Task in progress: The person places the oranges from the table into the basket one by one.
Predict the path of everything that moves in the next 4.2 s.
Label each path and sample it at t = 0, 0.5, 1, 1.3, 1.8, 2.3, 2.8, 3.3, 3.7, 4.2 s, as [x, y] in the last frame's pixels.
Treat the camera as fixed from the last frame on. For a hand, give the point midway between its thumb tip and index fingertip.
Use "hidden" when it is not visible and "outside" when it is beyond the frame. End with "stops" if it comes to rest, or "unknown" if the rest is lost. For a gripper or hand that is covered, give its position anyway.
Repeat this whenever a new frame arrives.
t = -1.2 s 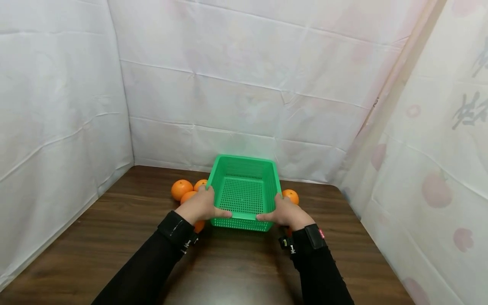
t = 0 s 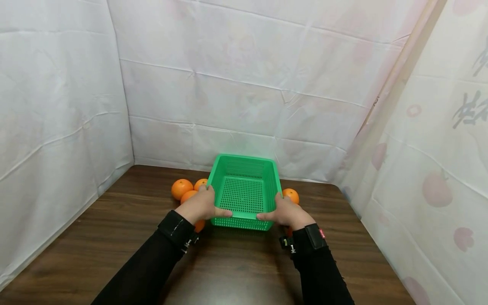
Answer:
orange: hidden [298, 232] [298, 232] [298, 232] [298, 232] [298, 232] [297, 234] [292, 236] [287, 237] [295, 229]
right hand: [266, 205] [268, 202] [284, 191] [294, 192] [304, 197] [295, 217] [294, 228] [286, 228] [281, 233] [287, 224]

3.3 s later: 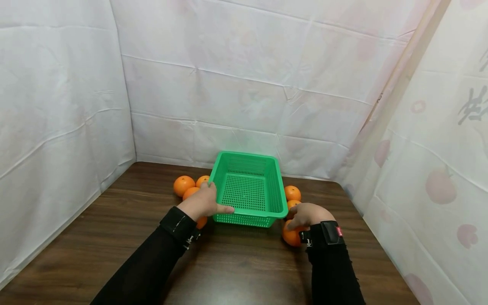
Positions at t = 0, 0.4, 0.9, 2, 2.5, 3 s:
orange: [294, 233] [289, 234] [297, 226] [294, 198] [292, 197] [294, 187]
right hand: [288, 225] [283, 230] [289, 222] [290, 187] [283, 195] [292, 179]

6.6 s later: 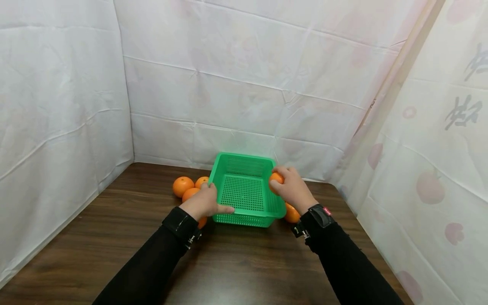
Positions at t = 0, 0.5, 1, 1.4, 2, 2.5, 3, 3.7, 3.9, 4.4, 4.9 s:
orange: [278, 183] [271, 188] [269, 193] [267, 196] [263, 200] [260, 202] [258, 205] [255, 206] [255, 205] hidden hidden
right hand: [272, 178] [265, 186] [261, 191] [258, 194] [252, 199] [249, 204] [248, 206] [245, 206] [246, 206] [249, 209] [248, 210]

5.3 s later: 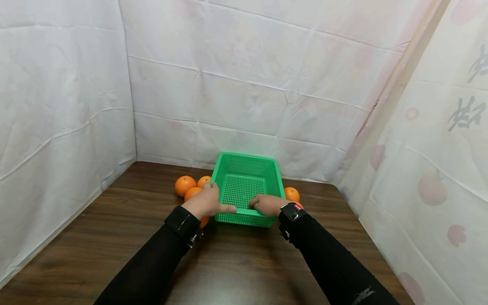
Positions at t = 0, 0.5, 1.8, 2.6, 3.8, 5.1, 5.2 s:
right hand: [250, 210] [250, 209] [250, 200] [270, 177] [297, 187] [294, 208] [295, 208]

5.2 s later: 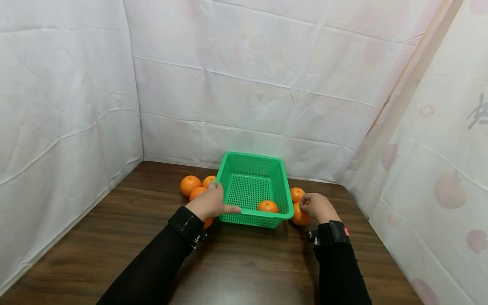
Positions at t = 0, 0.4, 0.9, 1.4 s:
right hand: [302, 210] [300, 210] [295, 210] [285, 221]

